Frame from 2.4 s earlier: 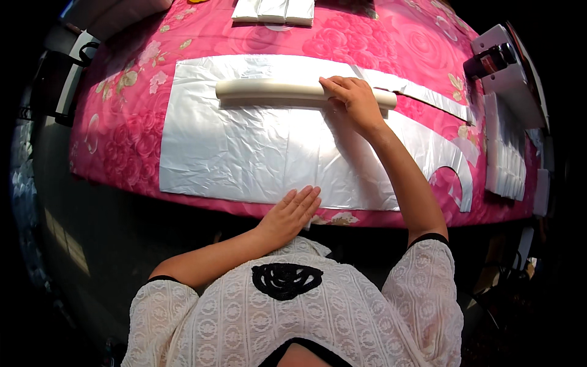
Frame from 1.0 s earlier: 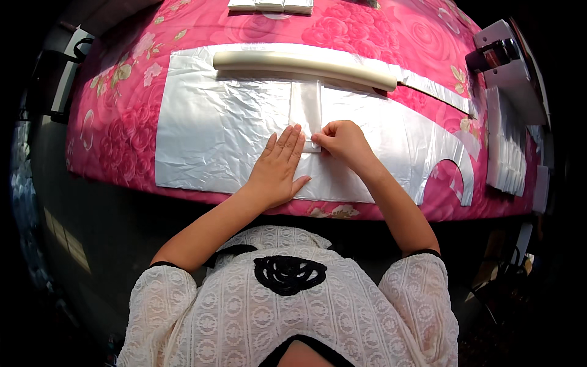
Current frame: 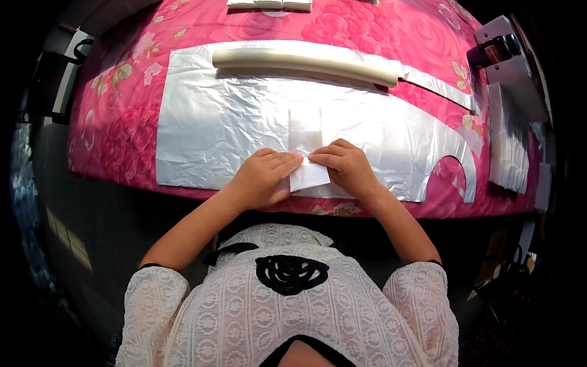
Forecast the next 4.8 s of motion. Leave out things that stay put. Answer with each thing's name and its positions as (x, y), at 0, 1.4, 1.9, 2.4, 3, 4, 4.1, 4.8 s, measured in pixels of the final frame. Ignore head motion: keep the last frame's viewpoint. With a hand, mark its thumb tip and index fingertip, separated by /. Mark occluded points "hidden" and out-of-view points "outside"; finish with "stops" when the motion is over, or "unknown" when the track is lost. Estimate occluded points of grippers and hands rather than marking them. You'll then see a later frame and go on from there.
white plastic rolling tube: (306, 61) (306, 61) (306, 61) (306, 61) (310, 120) (358, 140) (358, 140) (364, 147)
thin white plastic apron: (307, 158) (303, 131) (254, 194) (343, 30) stops
thin white plastic apron: (273, 117) (273, 117) (273, 117) (273, 117) (273, 117) (372, 150) (336, 145) (283, 131)
left hand: (292, 187)/(299, 162) (283, 186)/(283, 166) (249, 220)/(249, 220) (250, 205)/(250, 193) (322, 178)/(320, 126) (335, 156)/(336, 150) (300, 152)/(301, 149) (194, 133)/(196, 136)
right hand: (322, 166)/(313, 159) (303, 133)/(305, 105) (245, 214)/(240, 201) (352, 30)/(361, 30) (332, 176)/(335, 147) (319, 203)/(323, 185) (306, 225)/(310, 204) (350, 224)/(357, 222)

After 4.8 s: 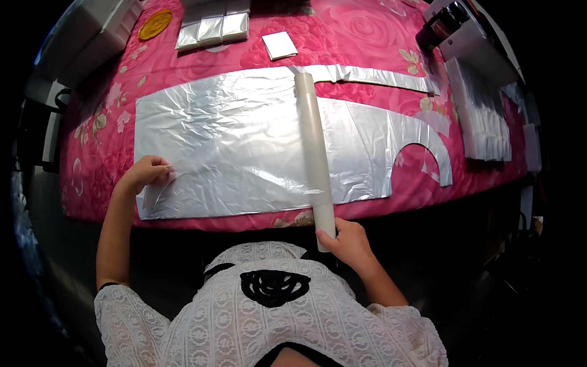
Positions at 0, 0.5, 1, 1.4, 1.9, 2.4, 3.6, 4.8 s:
white plastic rolling tube: (316, 156) (313, 157) (311, 157) (311, 157) (311, 157) (312, 162) (152, 185) (236, 198)
thin white plastic apron: (248, 156) (247, 150) (246, 143) (239, 147) (232, 141) (213, 156) (125, 159) (248, 166)
left hand: (166, 171)/(168, 173) (287, 164)/(296, 133) (293, 158)/(292, 123) (299, 159)/(294, 126) (288, 184)/(281, 146) (223, 235)/(217, 210) (177, 245)/(173, 232) (219, 242)/(228, 238)
right hand: (317, 232)/(328, 229) (314, 235)/(326, 233) (303, 100)/(310, 120) (405, 67)/(395, 58) (170, 169)/(179, 137) (320, 179)/(313, 146) (137, 175)/(149, 132) (277, 91)/(287, 84)

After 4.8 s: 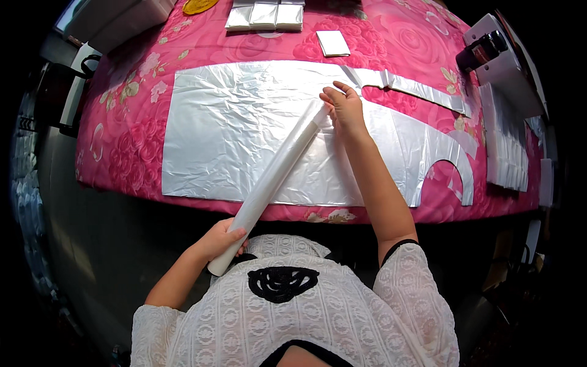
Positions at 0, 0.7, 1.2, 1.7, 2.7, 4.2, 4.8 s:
white plastic rolling tube: (267, 187) (269, 198) (285, 171) (286, 152) (293, 97) (291, 84) (291, 84)
thin white plastic apron: (289, 156) (340, 126) (297, 139) (296, 129) (291, 155) (290, 132) (289, 134)
left hand: (246, 229)/(252, 226) (222, 263)/(225, 252) (259, 187)/(262, 161) (294, 229)/(298, 187) (295, 220)/(308, 201) (297, 184)/(290, 144) (281, 166)/(284, 159)
right hand: (325, 88)/(333, 82) (381, 78)/(380, 83) (320, 81)/(320, 84) (307, 103)/(309, 91) (309, 105)/(296, 87) (303, 157)/(307, 144) (315, 146)/(296, 132)

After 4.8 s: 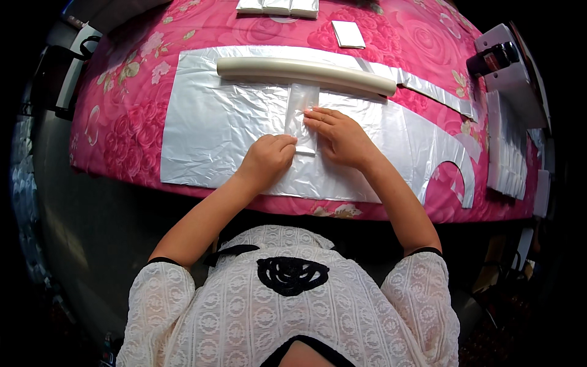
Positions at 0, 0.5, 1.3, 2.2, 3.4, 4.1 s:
white plastic rolling tube: (307, 71) (307, 71) (307, 71) (307, 71) (308, 91) (351, 144)
thin white plastic apron: (302, 124) (300, 161) (308, 144) (253, 184) (354, 35) (354, 35)
left hand: (290, 156)/(293, 149) (282, 180)/(290, 155) (316, 165)/(307, 121) (241, 213)/(250, 214) (272, 192)/(276, 169) (354, 198)/(359, 167)
right hand: (326, 138)/(308, 122) (318, 169)/(308, 162) (312, 140)/(317, 155) (233, 200)/(230, 168) (351, 143)/(356, 122) (455, 162)/(460, 156)

